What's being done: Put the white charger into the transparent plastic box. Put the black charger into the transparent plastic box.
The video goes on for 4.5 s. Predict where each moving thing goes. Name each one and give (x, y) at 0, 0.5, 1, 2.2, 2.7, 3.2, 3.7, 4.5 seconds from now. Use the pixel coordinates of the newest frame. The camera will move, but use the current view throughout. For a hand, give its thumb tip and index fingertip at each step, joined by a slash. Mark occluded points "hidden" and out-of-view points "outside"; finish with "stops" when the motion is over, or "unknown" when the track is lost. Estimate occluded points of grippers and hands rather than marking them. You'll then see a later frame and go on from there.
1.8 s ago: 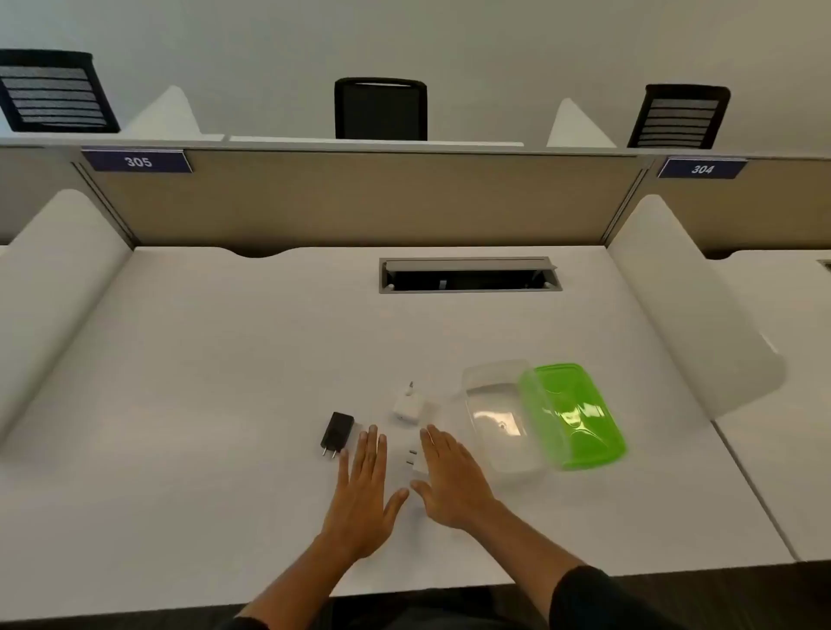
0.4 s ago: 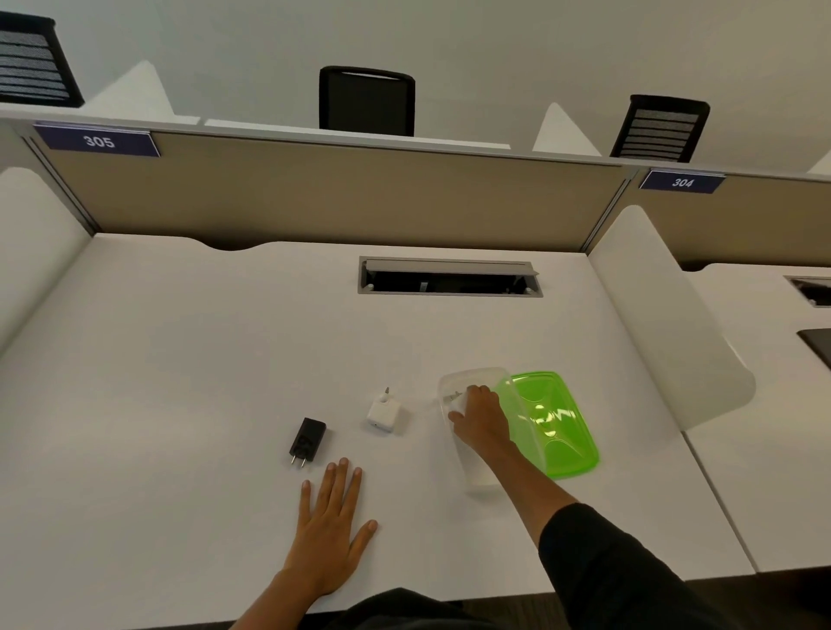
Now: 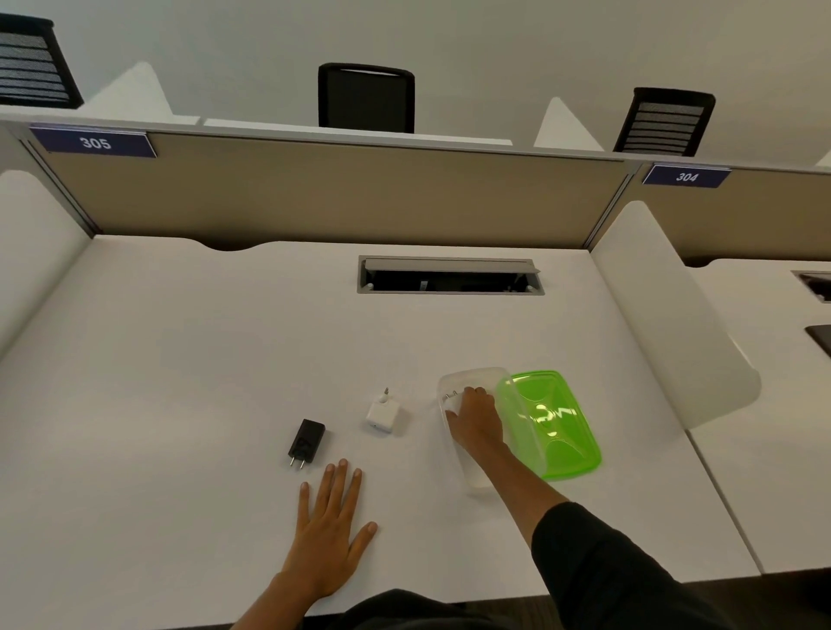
white square charger: (383, 413) (383, 413) (383, 413) (407, 367) (480, 421) (477, 429) (481, 432) (487, 437)
right hand: (450, 409)/(468, 399) (464, 401)/(468, 401) (396, 381)/(403, 369) (398, 380)/(413, 364) (475, 428)/(492, 413) (480, 441)/(489, 424) (474, 408)/(491, 397) (312, 445)/(300, 440)

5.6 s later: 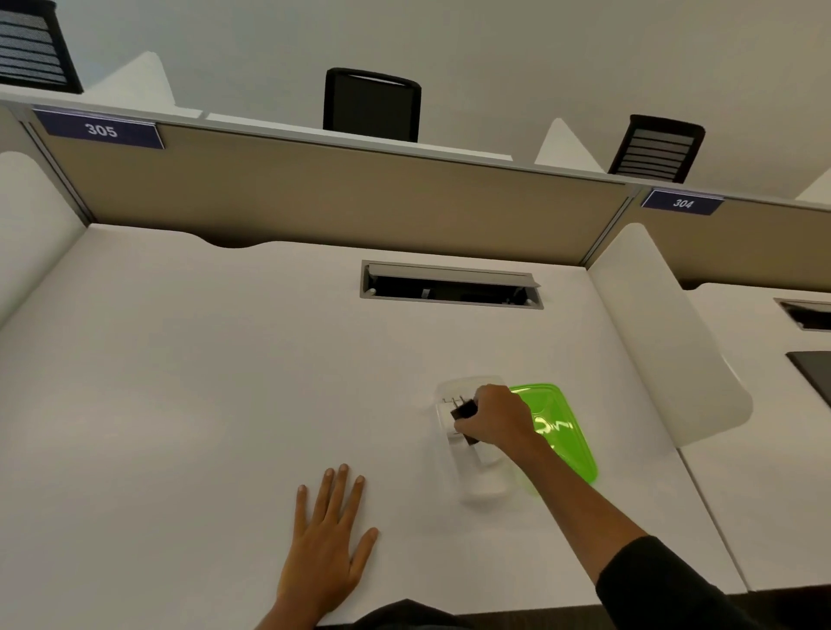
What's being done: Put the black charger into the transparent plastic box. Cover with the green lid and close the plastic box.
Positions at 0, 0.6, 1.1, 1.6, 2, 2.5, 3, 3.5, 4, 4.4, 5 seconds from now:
white rectangular charger: (447, 416) (447, 416) (447, 416) (447, 416) (447, 416) (447, 416) (396, 428) (369, 439) stops
white square charger: (487, 452) (487, 452) (487, 452) (487, 452) (487, 452) (487, 452) (441, 429) (401, 412) stops
black charger: (466, 418) (468, 469) (469, 476) (469, 473) (469, 473) (469, 473) (439, 466) (423, 441) stops
transparent plastic box: (482, 439) (482, 439) (482, 439) (482, 439) (482, 439) (487, 438) (433, 428) (400, 421) (404, 422) (405, 433) (405, 433)
green plastic lid: (552, 433) (552, 433) (552, 433) (552, 433) (552, 433) (552, 433) (552, 433) (552, 433) (552, 433) (547, 436) (547, 387)
left hand: (372, 534)/(356, 481) (370, 534)/(355, 481) (371, 533)/(356, 480) (376, 527)/(358, 478) (421, 438)/(406, 421) (449, 429)/(435, 410) (407, 446)/(376, 432) (398, 454)/(367, 454) (348, 449)/(329, 455) (342, 447)/(329, 446) (333, 447)/(321, 444)
right hand: (460, 424)/(477, 414) (456, 464)/(475, 447) (465, 469)/(476, 451) (477, 444)/(494, 439) (512, 448)/(527, 437) (524, 477)/(530, 471) (487, 439)/(483, 425) (447, 397)/(445, 374) (502, 435)/(507, 415) (543, 508)/(545, 481) (572, 412)/(569, 403)

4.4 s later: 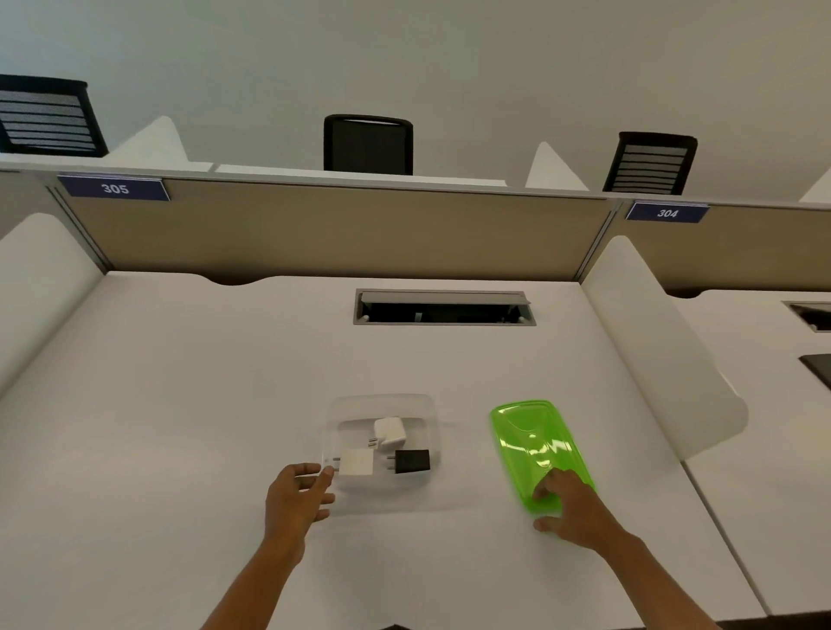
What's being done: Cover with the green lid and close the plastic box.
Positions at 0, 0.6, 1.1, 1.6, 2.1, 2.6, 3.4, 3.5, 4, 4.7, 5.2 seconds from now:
green plastic lid: (541, 453) (535, 403) (445, 377) (389, 412) (384, 432) stops
left hand: (329, 470)/(317, 470) (320, 471)/(310, 468) (350, 433)/(336, 412) (337, 448)/(330, 427) (343, 469)/(328, 455) (330, 450)/(333, 439) (330, 405)/(330, 426) (331, 404)/(331, 420) (317, 415)/(320, 438) (313, 426)/(329, 456) (310, 428)/(327, 449)
right hand: (534, 527)/(537, 499) (555, 426)/(551, 417) (508, 349)/(503, 347) (437, 393)/(446, 385) (423, 415)/(432, 408) (422, 409)/(432, 402) (433, 402)/(431, 413) (432, 401)/(426, 409) (435, 406)/(436, 425) (437, 409)/(435, 449) (435, 407)/(431, 448)

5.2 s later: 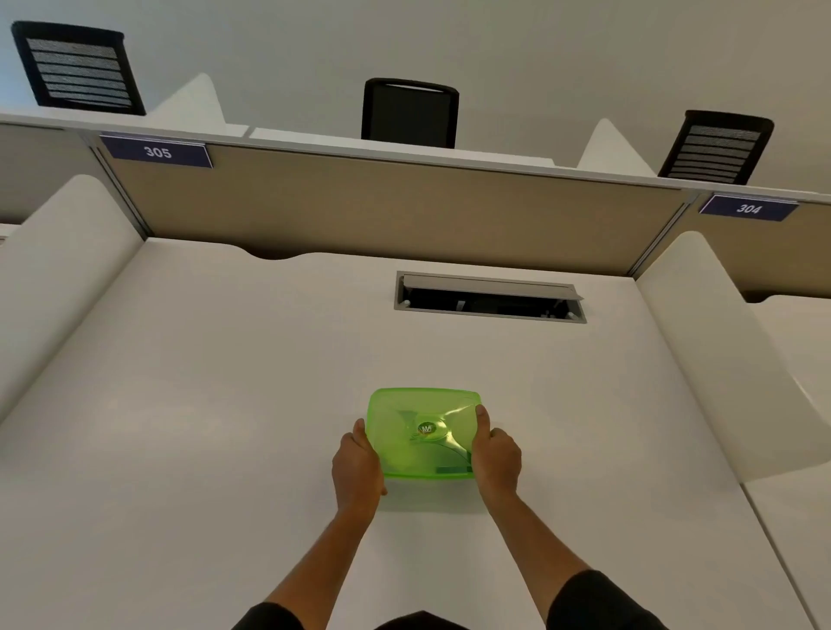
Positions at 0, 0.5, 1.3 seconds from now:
transparent plastic box: (426, 451) (425, 409) (427, 340)
green plastic lid: (426, 431) (425, 389) (429, 322)
left hand: (356, 422)/(370, 443) (370, 403)/(369, 402) (384, 352)/(380, 336)
right hand: (486, 410)/(478, 451) (481, 394)/(481, 407) (478, 353)/(481, 337)

